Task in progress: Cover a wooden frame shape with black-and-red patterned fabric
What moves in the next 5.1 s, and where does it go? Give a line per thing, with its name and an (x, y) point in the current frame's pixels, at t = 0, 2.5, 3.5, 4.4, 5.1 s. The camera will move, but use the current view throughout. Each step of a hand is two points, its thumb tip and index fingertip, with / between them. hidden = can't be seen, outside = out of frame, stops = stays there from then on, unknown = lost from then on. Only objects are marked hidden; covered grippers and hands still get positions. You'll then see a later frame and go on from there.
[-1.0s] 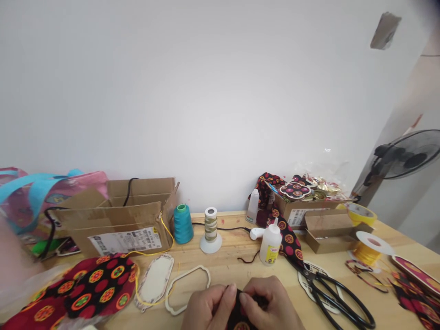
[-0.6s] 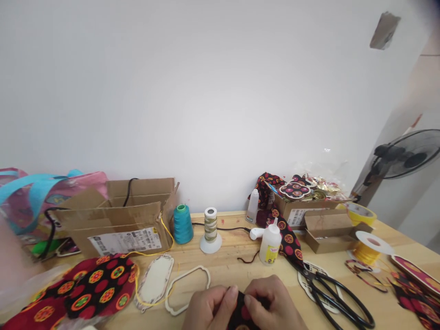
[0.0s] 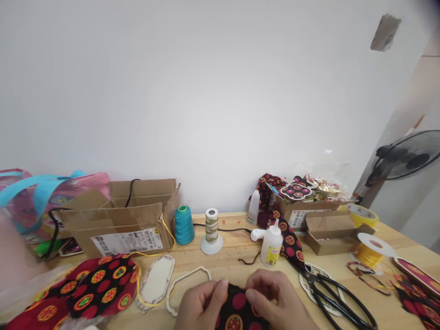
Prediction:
black-and-red patterned fabric piece on a wooden form: (239, 312) (231, 305) (228, 302) (228, 306) (231, 310)
right hand: (245, 287)/(248, 298) (243, 286)/(240, 293) (229, 280)/(226, 290) (233, 287)/(224, 299) (237, 294)/(228, 308)

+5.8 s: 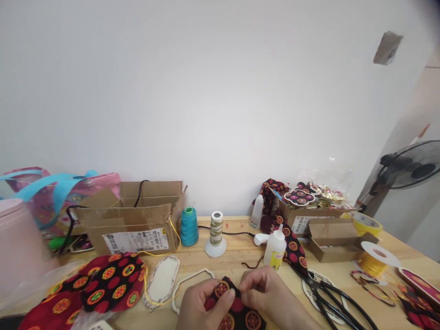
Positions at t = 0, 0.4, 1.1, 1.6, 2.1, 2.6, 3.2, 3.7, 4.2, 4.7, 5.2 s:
black-and-red patterned fabric piece on a wooden form: (236, 310) (238, 306) (239, 308) (239, 310) (238, 312) (231, 291) (227, 278) (236, 296) (237, 296) (233, 294) (229, 291)
left hand: (235, 288)/(231, 305) (235, 285)/(237, 294) (237, 291)/(239, 293) unknown
right hand: (240, 297)/(240, 296) (241, 292)/(240, 290) (244, 297)/(235, 297) (243, 294)/(236, 307) (234, 285)/(241, 304) (240, 275)/(248, 285) (226, 311)/(228, 308) (236, 283)/(235, 277) (231, 295)/(235, 294) (240, 284)/(242, 288) (241, 288)/(244, 281)

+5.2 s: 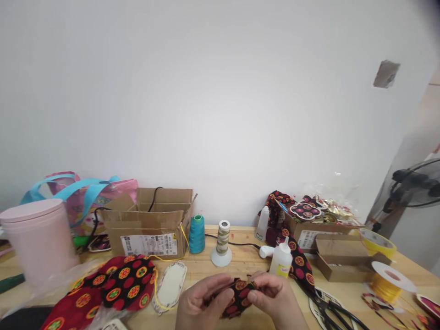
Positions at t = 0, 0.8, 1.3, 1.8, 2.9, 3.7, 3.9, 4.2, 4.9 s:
black-and-red patterned fabric piece on a wooden form: (238, 297) (236, 297) (237, 293) (231, 288) (240, 307) (240, 312) (241, 308) (249, 308) (248, 308)
left hand: (236, 287)/(230, 276) (231, 283)/(221, 260) unknown
right hand: (249, 296)/(252, 289) (248, 294)/(251, 289) (247, 300)/(248, 286) (252, 285)/(244, 284) (242, 286)/(258, 317) (242, 293)/(260, 319) (245, 285)/(257, 307) (250, 277)/(260, 299) (249, 280)/(261, 301)

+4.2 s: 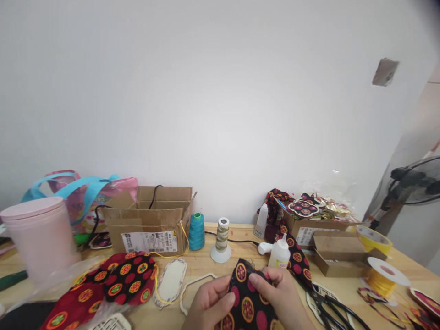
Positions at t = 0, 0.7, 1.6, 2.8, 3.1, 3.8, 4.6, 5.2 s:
black-and-red patterned fabric piece on a wooden form: (247, 301) (246, 302) (246, 303) (238, 308) (237, 303) (232, 301) (226, 295) (223, 289)
left hand: (240, 292)/(251, 273) (233, 287)/(233, 278) (238, 283)/(241, 279) (238, 284)/(241, 282) (231, 277)/(234, 276) (228, 279)/(228, 278) (223, 271)/(221, 271) (218, 268)/(217, 266)
right hand: (249, 272)/(258, 292) (248, 274)/(259, 295) (245, 279)/(260, 300) (241, 288)/(243, 299) (247, 274)/(250, 293) (245, 301)/(235, 282) (243, 309)/(232, 279) (231, 301)/(232, 279)

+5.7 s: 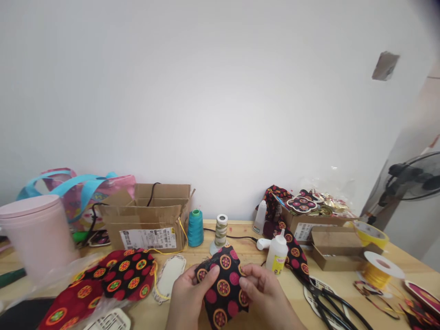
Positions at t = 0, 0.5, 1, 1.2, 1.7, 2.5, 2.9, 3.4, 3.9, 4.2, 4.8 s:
black-and-red patterned fabric piece on a wooden form: (223, 285) (238, 278) (231, 269) (230, 271) (232, 283) (240, 285) (240, 287) (244, 298) (245, 303) (238, 295) (233, 288)
left hand: (219, 266)/(218, 266) (240, 296)/(235, 263) (232, 277)/(231, 262) (232, 280)/(229, 264) (230, 271)/(236, 269) (236, 281)/(237, 268) (236, 284)/(236, 270) (240, 282)/(240, 302) (242, 284)/(247, 300) (231, 274)/(238, 286) (225, 267)/(233, 273)
right hand: (239, 279)/(236, 279) (245, 267)/(246, 274) (241, 278)/(238, 270) (242, 280)/(241, 275) (238, 280)/(234, 273) (242, 269)/(240, 276) (241, 271)/(242, 282) (239, 273)/(238, 280) (242, 268)/(246, 291) (243, 271)/(242, 288) (244, 270)/(248, 294)

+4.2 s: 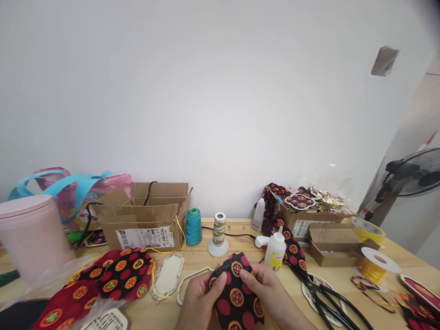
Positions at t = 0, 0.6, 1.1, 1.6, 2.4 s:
black-and-red patterned fabric piece on a wooden form: (236, 293) (231, 286) (243, 304) (226, 284) (234, 262)
left hand: (229, 272)/(236, 284) (222, 266)/(231, 271) (238, 284)/(240, 300) (220, 266)/(226, 267) (236, 278)/(235, 264)
right hand: (241, 269)/(240, 286) (241, 268)/(246, 292) (240, 264)/(255, 291) (228, 319)/(224, 270) (244, 263)/(239, 257)

